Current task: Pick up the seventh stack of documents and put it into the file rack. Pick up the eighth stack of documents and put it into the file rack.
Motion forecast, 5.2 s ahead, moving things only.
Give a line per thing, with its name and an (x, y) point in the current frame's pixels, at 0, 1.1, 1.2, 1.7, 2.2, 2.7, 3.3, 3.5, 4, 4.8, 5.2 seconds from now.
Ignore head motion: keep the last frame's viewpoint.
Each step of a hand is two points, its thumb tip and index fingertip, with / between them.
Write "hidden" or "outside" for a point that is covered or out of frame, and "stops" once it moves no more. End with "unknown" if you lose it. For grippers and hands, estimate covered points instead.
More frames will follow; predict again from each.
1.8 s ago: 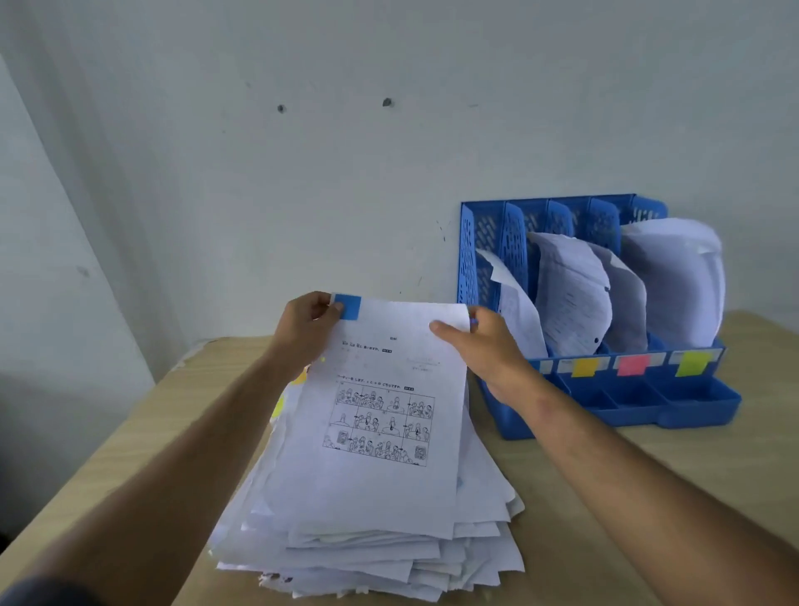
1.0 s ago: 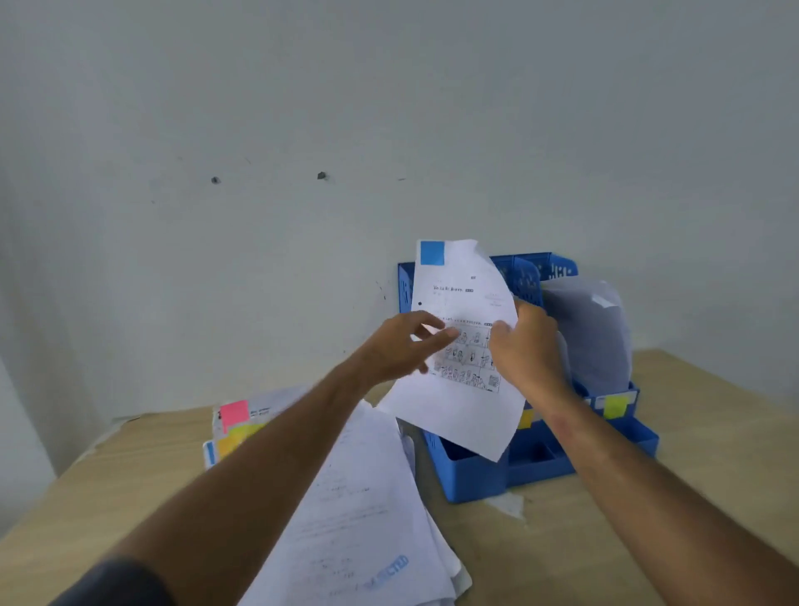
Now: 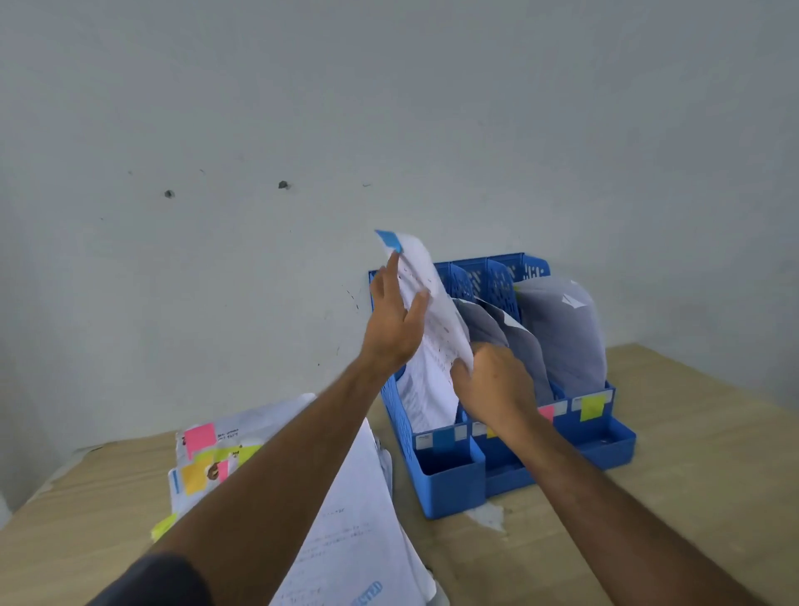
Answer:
illustrated document with blue tab: (433, 331) (424, 357) stops
stamped text document with yellow tab: (340, 527) (340, 527) (340, 527) (340, 527) (283, 545) (304, 437) (418, 336) (467, 312) (569, 340) (614, 296) (617, 298)
left hand: (425, 294)/(396, 254) (407, 320)/(395, 273) (388, 332)/(387, 294) (244, 489)/(247, 448) (249, 440)/(241, 439) (261, 315)/(261, 317) (367, 210)/(368, 212) (388, 199)/(388, 201) (493, 271)/(497, 259) (566, 309)/(513, 321) (561, 297)/(519, 320)
right hand: (462, 357)/(468, 369) (425, 358)/(449, 365) (390, 374)/(412, 383) (285, 497)/(293, 432) (287, 433)/(307, 433) (363, 334)/(385, 320) (470, 322)/(464, 315) (496, 312)/(488, 300) (607, 341)/(603, 336) (684, 298)/(668, 293) (681, 297)/(664, 289)

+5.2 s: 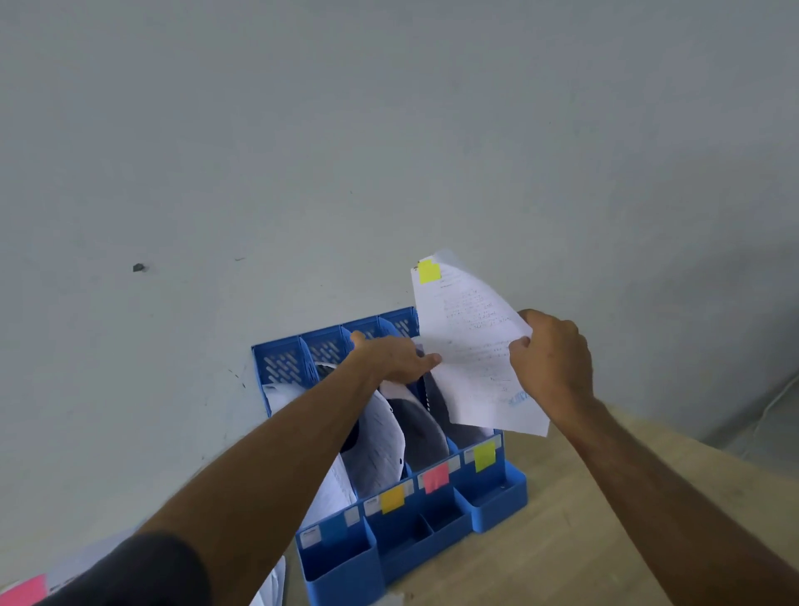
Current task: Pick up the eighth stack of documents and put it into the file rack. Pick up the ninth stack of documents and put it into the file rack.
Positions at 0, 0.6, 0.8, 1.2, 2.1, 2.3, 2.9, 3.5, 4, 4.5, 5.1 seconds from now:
stamped text document with yellow tab: (481, 350) (446, 365) (446, 378) (448, 373) (444, 389) stops
form document with pink tab: outside outside outside outside outside outside outside outside (228, 539) (414, 467) (459, 403)
left hand: (438, 353)/(408, 378) (441, 366)/(425, 333) (431, 340)/(392, 291) (423, 316)/(428, 311) (323, 402)/(326, 392) (182, 468)/(176, 480) outside (45, 564)/(47, 574) (149, 439)/(141, 411) (345, 359)/(346, 353) (397, 380)/(359, 393)
right hand: (532, 343)/(519, 336) (470, 370)/(474, 368) (480, 390)/(481, 389) (475, 384)/(476, 385) (333, 403)/(349, 415) (219, 476)/(235, 478) outside/(197, 537) (180, 501)/(193, 494) (268, 465)/(263, 439) (423, 414)/(422, 393) (495, 360)/(487, 367)

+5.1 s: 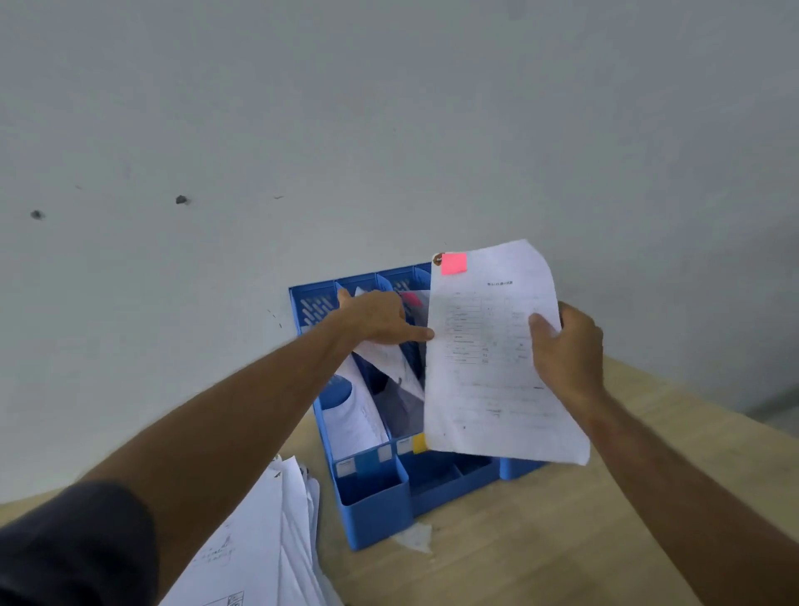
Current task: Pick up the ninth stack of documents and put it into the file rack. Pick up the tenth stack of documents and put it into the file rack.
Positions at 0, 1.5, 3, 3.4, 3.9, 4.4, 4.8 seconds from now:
form document with pink tab: (497, 356) (440, 347) (444, 365) stops
map document with yellow tab: (231, 556) (231, 556) outside (125, 559) (299, 383) (496, 358) (520, 357)
left hand: (434, 329)/(395, 339) (415, 306)/(420, 284) (154, 532)/(137, 475) (118, 422)/(104, 434) (200, 310)/(200, 302) (434, 290)/(434, 283) (456, 292)/(447, 323)
right hand: (540, 314)/(531, 322) (448, 338)/(457, 347) (191, 492)/(200, 480) (198, 440)/(215, 419) (322, 374)/(315, 350) (506, 334)/(499, 335) (542, 334)/(533, 332)

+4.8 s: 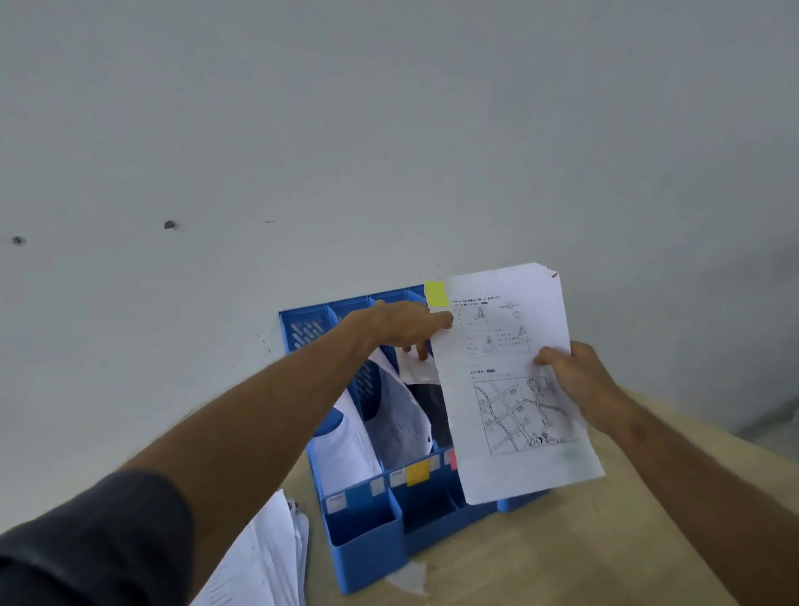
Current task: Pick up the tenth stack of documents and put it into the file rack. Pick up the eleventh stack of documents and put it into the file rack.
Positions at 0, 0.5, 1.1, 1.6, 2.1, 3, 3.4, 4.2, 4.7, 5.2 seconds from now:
map document with yellow tab: (514, 381) (507, 343) (476, 339) (486, 354) (475, 353) stops
table document with orange tab: (243, 568) (243, 568) (243, 568) (243, 568) (243, 568) (243, 568) outside (213, 525) (386, 453) (459, 383)
left hand: (449, 316)/(440, 348) (481, 355)/(466, 345) (472, 321)/(451, 255) (475, 334)/(479, 288) (425, 341)/(442, 312) (85, 604)/(91, 555) (88, 540)/(63, 573) (97, 417)/(117, 419) (300, 386)/(311, 373) (391, 350)/(398, 334)
right hand: (536, 358)/(527, 356) (550, 309)/(537, 303) (494, 348)/(494, 329) (514, 380)/(516, 377) (435, 345)/(457, 365) (177, 536)/(179, 499) (179, 494)/(199, 502) (247, 493)/(243, 460) (399, 415)/(394, 403) (497, 355)/(485, 346)

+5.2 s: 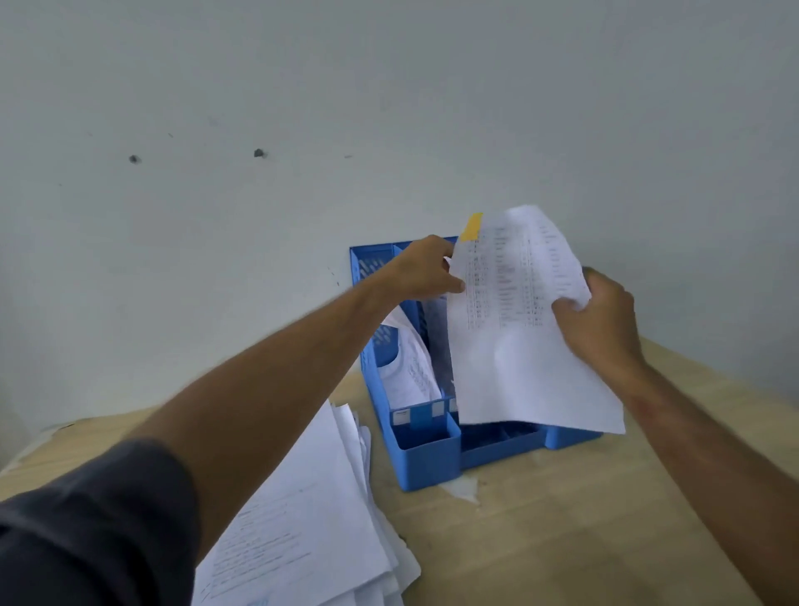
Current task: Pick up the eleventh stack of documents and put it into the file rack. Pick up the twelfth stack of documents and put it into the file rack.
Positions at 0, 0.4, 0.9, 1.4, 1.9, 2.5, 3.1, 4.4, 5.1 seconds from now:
table document with orange tab: (522, 327) (484, 288) (465, 294) (458, 328) (463, 326) (467, 348) stops
stained stamped document with yellow tab: (281, 525) (281, 525) (281, 525) (281, 525) (281, 525) (281, 525) (267, 519) (359, 395) (606, 351)
left hand: (461, 288)/(467, 275) (480, 292)/(455, 281) (484, 268)/(442, 183) (464, 280)/(450, 274) (447, 286)/(435, 254) (312, 317)/(316, 310) (229, 466)/(194, 428) (285, 350)/(290, 352) (516, 305)/(529, 290)
right hand: (567, 302)/(556, 292) (521, 279)/(521, 257) (493, 321)/(498, 300) (491, 336)/(494, 348) (491, 334)/(495, 349) (329, 374)/(360, 390) (278, 458)/(313, 403) (408, 341)/(406, 325) (641, 340)/(636, 337)

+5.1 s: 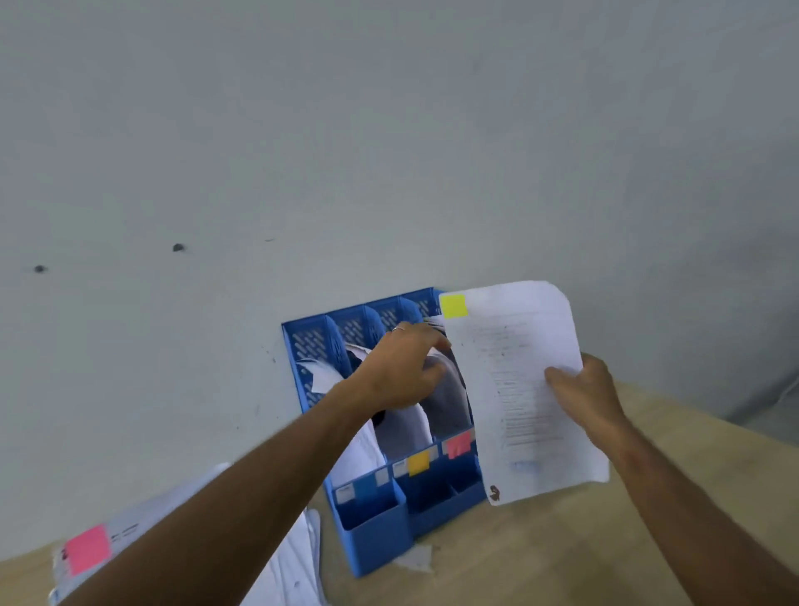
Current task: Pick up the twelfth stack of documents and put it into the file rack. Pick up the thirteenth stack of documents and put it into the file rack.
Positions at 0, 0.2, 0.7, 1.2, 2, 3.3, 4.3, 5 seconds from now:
stained stamped document with yellow tab: (524, 390) (537, 383) (496, 328) (492, 320) (471, 342) (470, 362) stops
worksheet with pink tab and green stamp: outside outside outside outside outside outside outside (230, 496)
left hand: (437, 361)/(448, 344) (444, 353)/(437, 348) (458, 334)/(458, 340) (452, 336)/(456, 296) (461, 333)/(452, 304) (285, 389)/(287, 386) (73, 521)/(94, 518) (163, 364)/(185, 381)
right hand: (553, 375)/(548, 372) (580, 368)/(572, 370) (534, 323)/(519, 327) (538, 310)/(518, 301) (492, 320)/(495, 319) (311, 397)/(318, 403) (217, 467)/(240, 492) (297, 453)/(293, 423)

